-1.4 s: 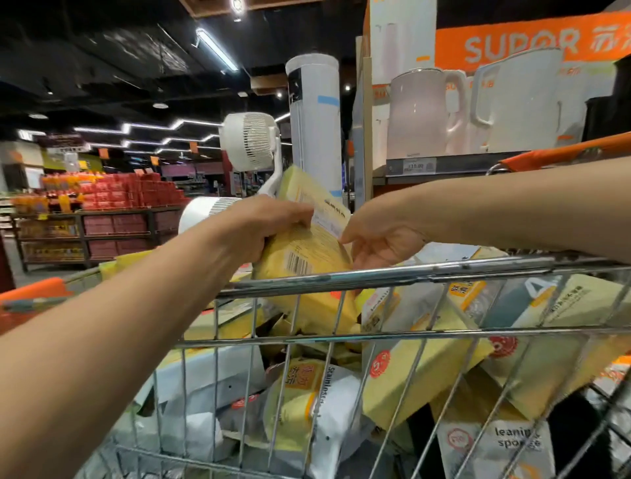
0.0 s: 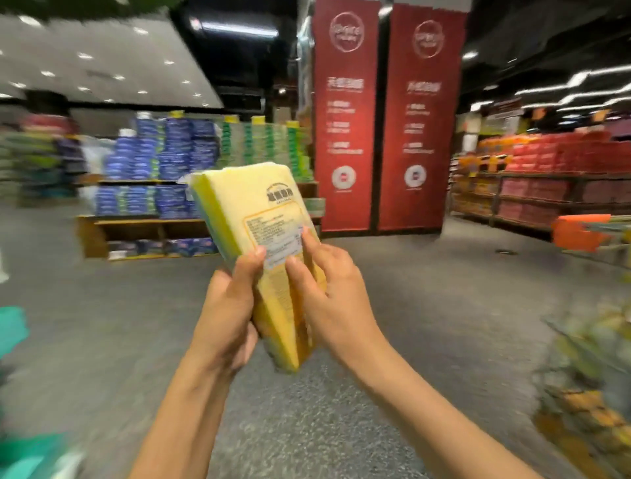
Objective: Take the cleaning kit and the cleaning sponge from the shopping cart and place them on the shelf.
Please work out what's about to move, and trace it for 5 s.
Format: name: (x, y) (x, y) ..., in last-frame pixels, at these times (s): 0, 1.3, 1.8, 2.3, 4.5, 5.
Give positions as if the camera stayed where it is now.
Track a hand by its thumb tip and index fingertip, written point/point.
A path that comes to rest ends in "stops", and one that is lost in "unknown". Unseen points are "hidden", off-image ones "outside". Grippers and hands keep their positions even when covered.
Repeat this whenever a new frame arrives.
yellow cleaning set pack: (264, 262) outside outside outside hidden hidden
left hand: (277, 241)/(289, 235) outside unknown
right hand: (278, 258)/(294, 224) (15, 455)/(12, 432) outside (8, 432)/(4, 444) outside unknown

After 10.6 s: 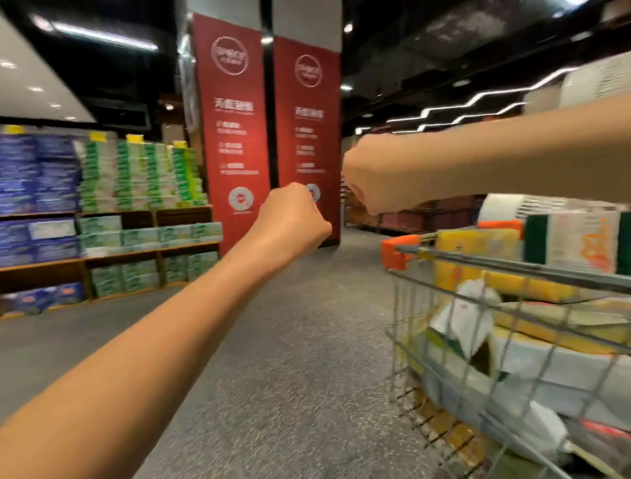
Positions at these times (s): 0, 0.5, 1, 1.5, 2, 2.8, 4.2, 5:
yellow cleaning set pack: (476, 259) (476, 259) (476, 259) (463, 258) (420, 169) (126, 212) hidden hidden
left hand: (320, 221)/(318, 227) (466, 202)/(457, 207) (470, 229)/(467, 223) (466, 249)/(457, 249) (409, 190)/(402, 193) (106, 267)/(107, 251) unknown

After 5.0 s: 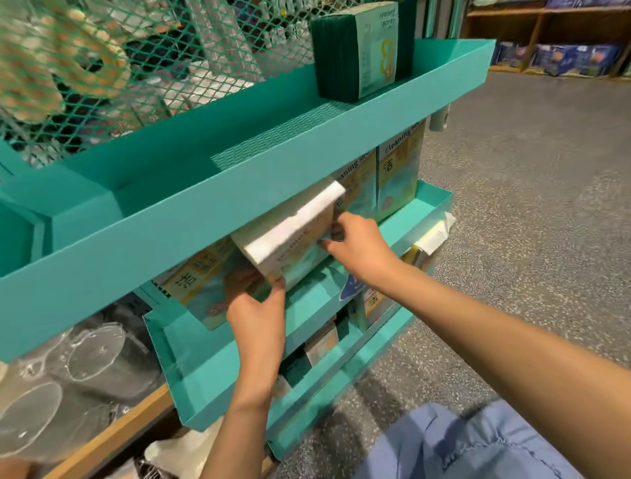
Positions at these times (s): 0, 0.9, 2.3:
left hand: (279, 275)/(265, 306) (264, 250)/(261, 250) (266, 254)/(272, 288)
right hand: (318, 240)/(326, 234) (322, 227)/(331, 232) (346, 216)/(347, 225)

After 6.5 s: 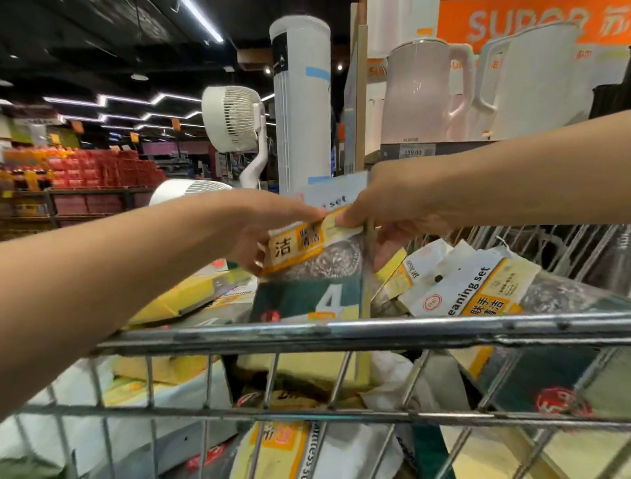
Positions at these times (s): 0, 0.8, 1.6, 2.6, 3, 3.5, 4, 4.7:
yellow cleaning set pack: (314, 281) outside hidden hidden hidden hidden hidden hidden
left hand: (329, 216)/(311, 244) outside unknown
right hand: (336, 213)/(358, 221) outside unknown

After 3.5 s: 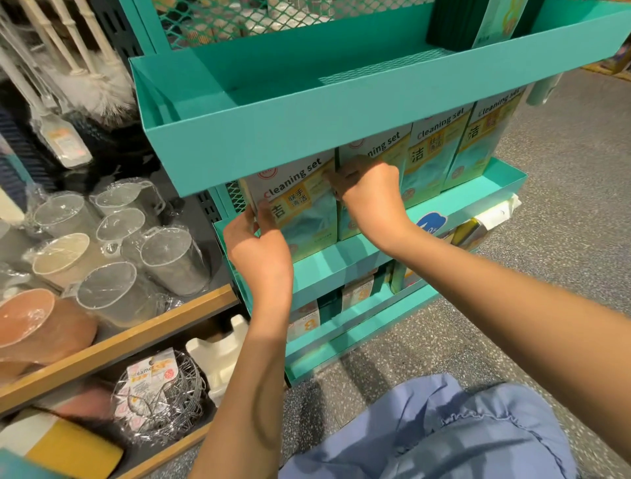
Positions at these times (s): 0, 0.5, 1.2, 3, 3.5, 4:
left hand: (260, 198)/(266, 201) (264, 200)/(272, 202) (276, 226)/(255, 227) unknown
right hand: (342, 183)/(337, 193) (336, 196)/(335, 204) (358, 200)/(364, 214) unknown

